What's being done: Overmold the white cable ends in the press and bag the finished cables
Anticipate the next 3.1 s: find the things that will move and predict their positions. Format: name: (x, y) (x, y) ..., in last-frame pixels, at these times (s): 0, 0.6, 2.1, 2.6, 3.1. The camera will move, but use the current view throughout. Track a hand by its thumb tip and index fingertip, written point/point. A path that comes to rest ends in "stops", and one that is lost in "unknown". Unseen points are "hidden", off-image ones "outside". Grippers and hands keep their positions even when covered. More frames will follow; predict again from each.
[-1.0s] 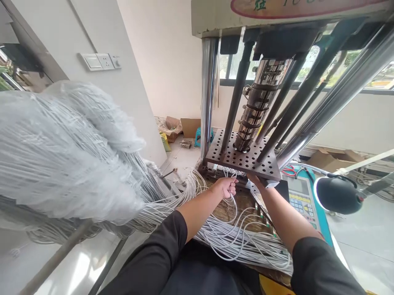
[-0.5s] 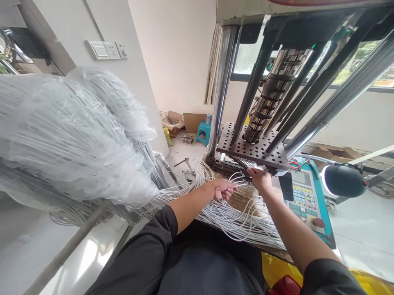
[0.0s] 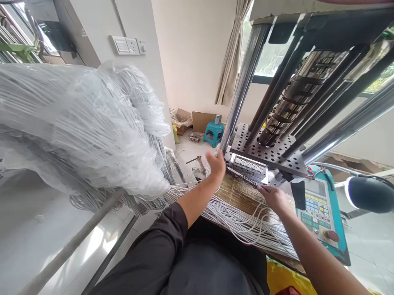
bunch of four white cables: (260, 218) (260, 218) (238, 185) (239, 188) (240, 191)
left hand: (223, 153)/(225, 155) (257, 192)/(258, 191) (247, 162)/(245, 157) unknown
right hand: (258, 186)/(259, 187) (282, 203)/(279, 196) unknown

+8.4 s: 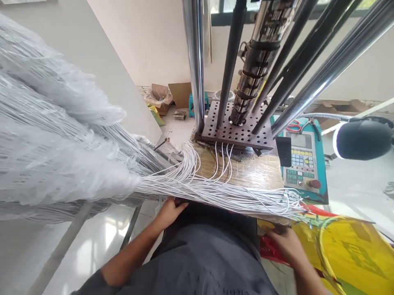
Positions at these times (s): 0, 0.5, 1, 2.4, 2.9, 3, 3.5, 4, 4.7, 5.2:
bunch of four white cables: hidden (247, 188) (254, 185) (276, 187) (275, 181) (279, 183) (271, 194) (275, 195) (290, 197) (283, 195)
left hand: (185, 204)/(182, 195) (240, 192)/(240, 193) (240, 190)/(237, 191) (276, 195)/(264, 194) (279, 183)/(265, 184) (280, 192)/(264, 192) (281, 208)/(263, 208) (282, 213)/(268, 212) (304, 202)/(283, 204) (295, 202)/(283, 206)
right hand: (270, 230)/(271, 221) (257, 195)/(249, 189) (281, 181)/(275, 181) (314, 201)/(311, 188) (288, 201)/(281, 196) (285, 199)/(281, 196) (288, 188)/(279, 188) (285, 190)/(279, 191) (312, 183)/(302, 169) (302, 184)/(283, 175)

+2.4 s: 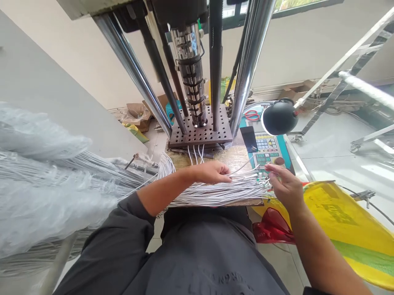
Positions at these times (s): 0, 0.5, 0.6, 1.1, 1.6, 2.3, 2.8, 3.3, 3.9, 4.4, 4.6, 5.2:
long metal connector-holder bar: (198, 154) (198, 154) (198, 154) (198, 154) (198, 154) (198, 154) (198, 154) (200, 153) (229, 165) (226, 167) stops
bunch of four white cables: (238, 172) (232, 167) (233, 168) (234, 179) (238, 179) (248, 177) (245, 177) (219, 182) (216, 176) (222, 180) stops
left hand: (233, 179)/(227, 180) (232, 168)/(226, 172) (233, 175)/(226, 179) (234, 189)/(227, 193) (238, 192)/(231, 195) (257, 179)/(246, 185) (253, 180)/(248, 187) (228, 176)/(228, 183) (220, 171)/(221, 176) (226, 176)/(222, 183) stops
right hand: (270, 175)/(266, 165) (254, 181)/(249, 179) (252, 180)/(249, 179) (250, 170)/(245, 172) (249, 172)/(246, 174) (259, 160)/(253, 151) (256, 164)/(245, 160) (207, 158)/(205, 153) (236, 171)/(228, 169) stops

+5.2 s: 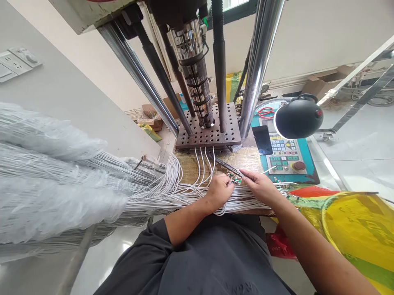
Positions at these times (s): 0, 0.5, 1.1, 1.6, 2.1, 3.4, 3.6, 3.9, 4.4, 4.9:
bunch of four white cables: (230, 187) (229, 186) (225, 184) (223, 183) stops
left hand: (232, 183)/(228, 189) (234, 182)/(231, 188) (228, 172)/(228, 179) (227, 170)/(225, 179) (225, 175)/(227, 176) (225, 175)/(224, 177) (230, 175)/(228, 179) (230, 173)/(228, 179) (221, 166)/(225, 171) (225, 166)/(226, 168)
right hand: (242, 177)/(237, 171) (238, 181)/(237, 169) (239, 178)/(238, 168) (238, 178)/(238, 168) (239, 178)/(238, 169) (237, 178)/(238, 169) (237, 178)/(238, 169) (236, 177)/(237, 169) (243, 177)/(244, 168) (242, 177)/(244, 168)

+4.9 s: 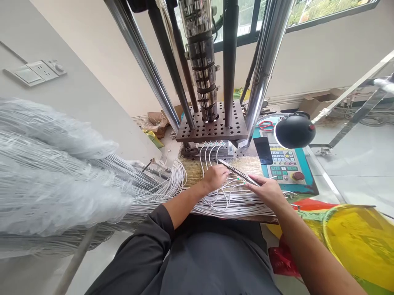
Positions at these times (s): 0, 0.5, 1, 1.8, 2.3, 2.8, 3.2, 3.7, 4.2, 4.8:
left hand: (229, 173)/(229, 175) (231, 176)/(230, 176) (234, 176)/(232, 172) (227, 171)/(224, 174) (230, 174)/(225, 177) (228, 173)/(225, 176) (228, 170)/(225, 173) (228, 176)/(224, 179) (227, 175)/(224, 179) (223, 165)/(222, 163)
right hand: (245, 183)/(246, 175) (246, 184)/(247, 175) (246, 183)/(246, 175) (246, 183)/(247, 175) (249, 184)/(250, 177) (249, 185)/(250, 178) (249, 186)/(249, 178) (249, 186)/(250, 179) (249, 187)/(250, 179) (250, 189)/(255, 184)

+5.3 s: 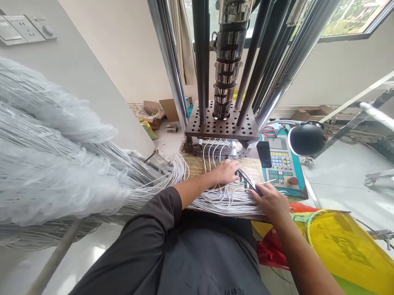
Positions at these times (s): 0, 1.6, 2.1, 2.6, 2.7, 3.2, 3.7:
long metal connector-holder bar: hidden hidden hidden (221, 142) (213, 152) (200, 155) (202, 155)
bunch of four white cables: (212, 155) (212, 159) (211, 157) (196, 161) (176, 154) (176, 163) (176, 163)
left hand: (239, 179)/(241, 170) (216, 153)/(217, 155) (215, 151)/(216, 153) (193, 146)/(195, 151) (164, 142)/(169, 141) (200, 173)/(195, 170) (234, 173)/(239, 167)

